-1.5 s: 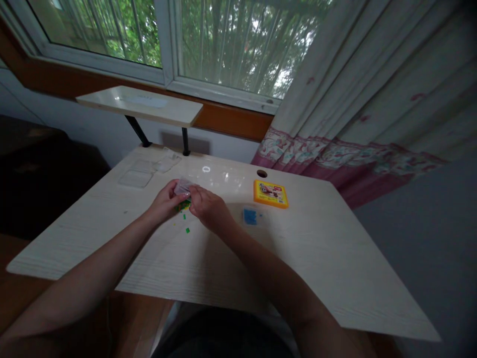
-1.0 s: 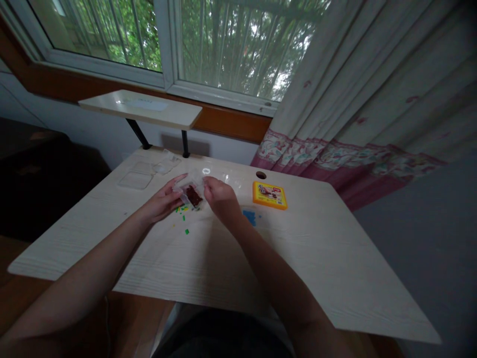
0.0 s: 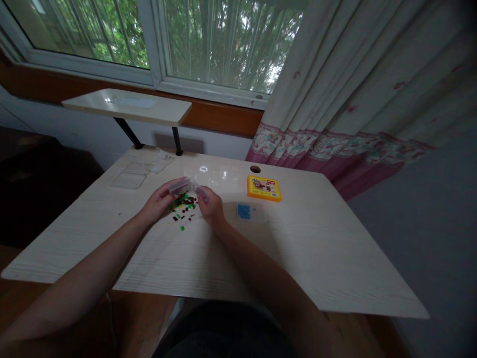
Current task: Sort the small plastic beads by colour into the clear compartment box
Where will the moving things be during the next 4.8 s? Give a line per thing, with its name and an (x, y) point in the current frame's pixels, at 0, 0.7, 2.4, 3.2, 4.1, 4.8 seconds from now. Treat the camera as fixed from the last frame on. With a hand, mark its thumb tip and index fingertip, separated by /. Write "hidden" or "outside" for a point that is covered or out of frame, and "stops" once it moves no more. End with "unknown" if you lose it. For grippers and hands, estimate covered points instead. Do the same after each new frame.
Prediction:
clear hinged plastic box: (186, 187) (184, 190) (182, 159) stops
clear hinged plastic box: (250, 212) (250, 212) (247, 209) (186, 188) stops
left hand: (181, 195)/(183, 179) (179, 199)/(182, 187) (195, 181)/(192, 183) (185, 195)/(187, 180) (177, 187)/(177, 172) (183, 201)/(186, 176)
right hand: (200, 196)/(195, 188) (206, 197)/(197, 189) (246, 220)/(243, 200) (193, 198)/(190, 188) (204, 182)/(198, 174) (205, 191)/(200, 187)

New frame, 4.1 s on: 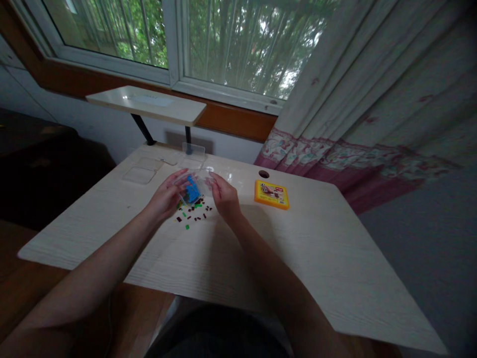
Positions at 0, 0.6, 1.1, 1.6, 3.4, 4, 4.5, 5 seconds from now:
clear hinged plastic box: (195, 187) (196, 187) (200, 193) (199, 185) (112, 197) stops
yellow hinged plastic case: (271, 194) (271, 194) (271, 194) (271, 194) (239, 186) (199, 193) (195, 184) (201, 184)
left hand: (186, 186)/(187, 171) (191, 200)/(195, 176) (192, 208)/(206, 185) (187, 194)/(194, 177) (186, 204)/(181, 176) (193, 193)/(195, 170) (194, 181)/(196, 175) (194, 185)/(193, 173)
right hand: (212, 183)/(207, 174) (213, 192)/(208, 188) (215, 195)/(210, 192) (217, 188)/(212, 185) (235, 202)/(238, 175) (198, 196)/(196, 185) (201, 181)/(205, 174) (205, 195)/(209, 180)

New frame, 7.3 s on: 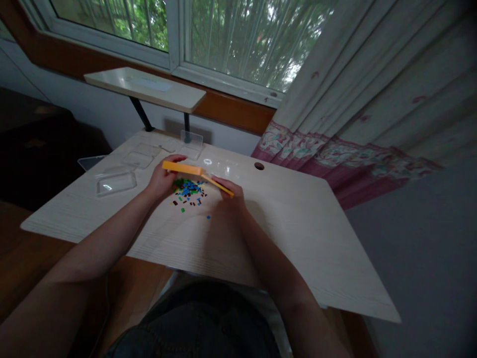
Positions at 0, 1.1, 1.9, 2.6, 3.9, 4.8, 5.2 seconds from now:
clear hinged plastic box: (112, 178) (112, 178) (112, 178) (112, 178) (163, 157) stops
yellow hinged plastic case: (198, 174) (225, 161) (220, 156) stops
left hand: (180, 170)/(184, 159) (208, 161)/(210, 160) (198, 177)/(202, 173) (215, 197)/(218, 191) (176, 169)/(178, 168) (195, 200)/(185, 172) (204, 199)/(199, 176)
right hand: (218, 188)/(211, 179) (247, 160)/(253, 155) (235, 164)/(241, 156) (235, 172)/(240, 159) (208, 195)/(207, 182) (203, 163)/(193, 162) (244, 171)/(233, 173)

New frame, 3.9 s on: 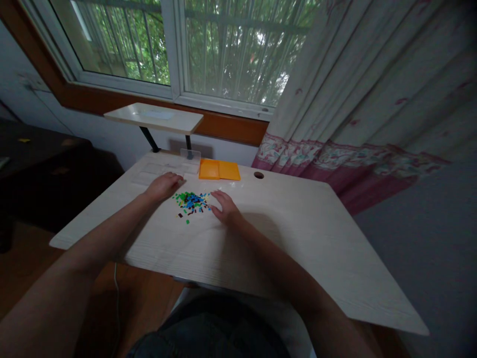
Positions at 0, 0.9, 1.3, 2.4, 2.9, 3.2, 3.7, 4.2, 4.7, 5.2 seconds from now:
left hand: (181, 184)/(183, 182) (199, 212)/(189, 186) (207, 210)/(203, 188) (242, 231)/(242, 215) (242, 231)/(241, 215) (241, 231)/(241, 215) (242, 231)/(241, 215) (242, 231)/(241, 215) (242, 231)/(242, 215) (235, 210)/(234, 209)
right hand: (211, 206)/(209, 194) (205, 177)/(197, 176) (243, 181)/(234, 183) (261, 237)/(268, 218) (261, 236)/(268, 218) unknown

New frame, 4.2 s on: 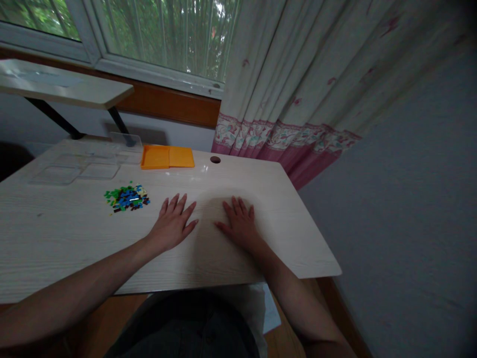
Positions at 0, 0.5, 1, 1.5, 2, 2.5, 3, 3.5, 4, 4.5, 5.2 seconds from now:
clear hinged plastic box: (127, 149) (127, 149) (127, 149) (127, 149) (127, 149) (127, 149) (127, 149) (127, 149) (128, 148) (156, 153) (216, 168)
yellow hinged plastic case: (168, 157) (168, 157) (168, 157) (170, 157) (193, 166) (229, 173) (238, 171) stops
left hand: (196, 221)/(195, 204) (195, 221)/(196, 204) (183, 201)/(184, 200) (192, 212)/(182, 222) (194, 211)/(182, 222) (195, 213)/(184, 223) (195, 214)/(185, 224) (194, 212)/(188, 220) (139, 166)/(137, 163) (170, 172)/(170, 169) (222, 190)/(229, 182)

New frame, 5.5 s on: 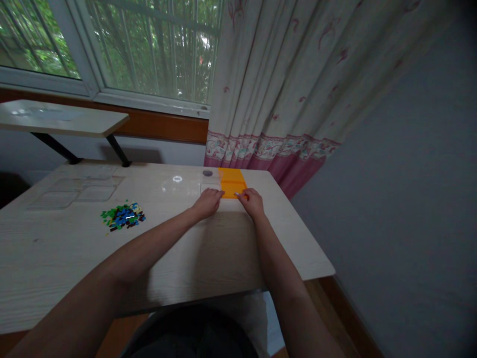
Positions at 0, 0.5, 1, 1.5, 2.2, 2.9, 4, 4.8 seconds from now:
clear hinged plastic box: (98, 189) (98, 189) (98, 189) (95, 186) (150, 177) (192, 182) (192, 185) (193, 188)
left hand: (218, 201)/(225, 194) (220, 200)/(226, 193) (154, 188)/(158, 180) (110, 196)/(105, 197) (161, 187)/(156, 187) (201, 198)/(200, 196) (202, 199)/(207, 198) (93, 192)/(93, 185)
right hand: (238, 193)/(241, 197) (242, 190)/(242, 196) (242, 191)/(242, 195) (243, 191)/(242, 195) (242, 192)/(242, 195) (244, 192)/(243, 194) (228, 200)/(223, 196) (229, 200)/(223, 197)

